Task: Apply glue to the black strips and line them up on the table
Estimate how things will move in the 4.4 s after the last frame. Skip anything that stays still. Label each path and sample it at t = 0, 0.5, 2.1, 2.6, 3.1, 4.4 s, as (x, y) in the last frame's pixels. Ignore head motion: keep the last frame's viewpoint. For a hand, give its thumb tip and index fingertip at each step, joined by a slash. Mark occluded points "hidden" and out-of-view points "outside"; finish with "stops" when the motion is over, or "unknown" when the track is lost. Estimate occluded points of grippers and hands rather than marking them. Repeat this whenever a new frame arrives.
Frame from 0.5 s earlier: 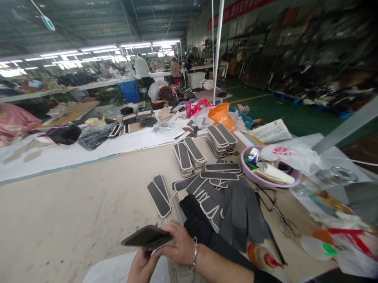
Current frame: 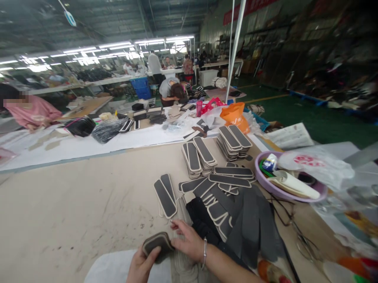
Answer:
bunch of white-edged black strips: (158, 246) (169, 199) (162, 188) (178, 167) stops
fanned bunch of white-edged black strips: hidden hidden hidden hidden (224, 174) (232, 188)
left hand: (160, 244)/(160, 237) (154, 189)/(155, 193) (160, 181)/(162, 180) (177, 159)/(176, 160) unknown
right hand: (172, 243)/(170, 221) (164, 196)/(165, 193) (155, 188)/(159, 180) (180, 174)/(182, 167) (181, 178)/(185, 172) (234, 187)/(225, 177)

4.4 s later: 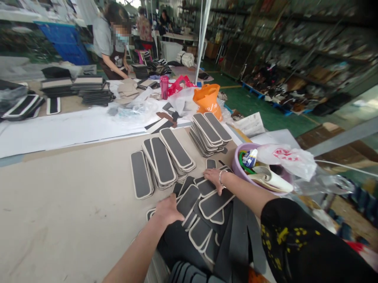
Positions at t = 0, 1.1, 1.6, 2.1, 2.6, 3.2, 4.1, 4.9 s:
bunch of white-edged black strips: (184, 204) (94, 248) outside outside outside outside (76, 263) (140, 175)
fanned bunch of white-edged black strips: (216, 198) (206, 209) hidden hidden hidden hidden hidden hidden
left hand: (181, 218)/(177, 203) (84, 261)/(85, 244) outside unknown
right hand: (217, 195)/(204, 181) (211, 199)/(208, 181) outside unknown

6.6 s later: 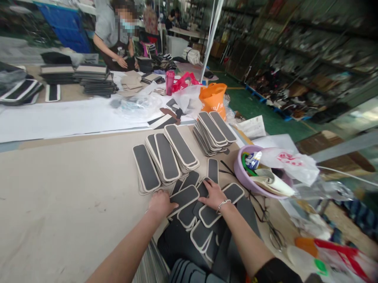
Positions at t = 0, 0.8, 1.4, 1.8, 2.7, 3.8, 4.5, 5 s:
bunch of white-edged black strips: (182, 198) (196, 200) (148, 242) outside outside outside outside outside
fanned bunch of white-edged black strips: (200, 198) (215, 183) hidden hidden hidden hidden hidden hidden
right hand: (200, 199)/(203, 181) (213, 194)/(223, 176) unknown

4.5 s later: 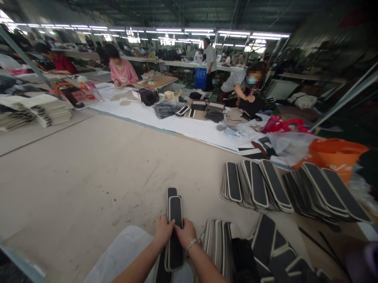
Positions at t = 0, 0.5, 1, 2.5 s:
bunch of white-edged black strips: (174, 231) (177, 200) (182, 198) (185, 187)
right hand: (176, 223)/(178, 220) (173, 212)/(175, 203) (177, 205)/(184, 191) (192, 204)/(192, 194)

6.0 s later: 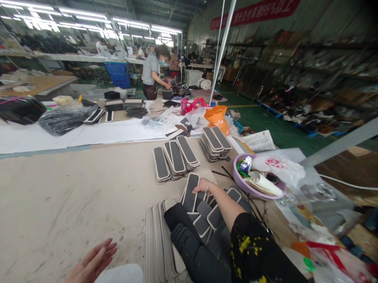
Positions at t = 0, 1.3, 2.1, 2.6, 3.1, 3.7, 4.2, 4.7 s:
bunch of white-edged black strips: hidden (82, 235) (75, 226) (97, 223) (92, 205) (126, 196) (155, 162) (161, 160)

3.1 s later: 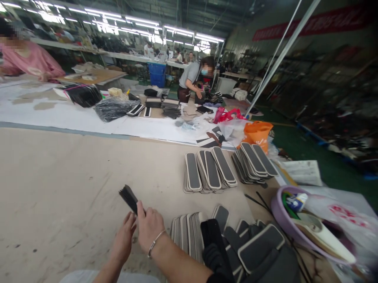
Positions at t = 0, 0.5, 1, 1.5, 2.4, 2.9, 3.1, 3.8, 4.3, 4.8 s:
bunch of white-edged black strips: (131, 200) (162, 201) (191, 169) (196, 168) stops
bunch of white-edged black strips: (220, 217) (220, 217) (220, 217) (221, 222) (217, 211) (180, 241) (171, 271) outside outside outside
bunch of plain dark grey strips: hidden hidden hidden (282, 282) (282, 282) (282, 282) (282, 282) (282, 282) (268, 279) outside
left hand: (135, 217)/(133, 214) (163, 198)/(164, 195) (191, 165)/(191, 165) (192, 169)/(189, 166) (206, 235)/(199, 205) (189, 246)/(192, 239) (178, 269)/(183, 262) outside/(202, 274) outside/(195, 269) (192, 279)/(193, 271)
right hand: (142, 227)/(141, 202) (162, 205)/(169, 185) (195, 189)/(200, 182) (219, 199)/(221, 196) (218, 217)/(220, 214) (248, 248)/(246, 238) (257, 253)/(258, 249) (231, 248)/(227, 240) (243, 242)/(243, 239) (244, 226)/(248, 229)

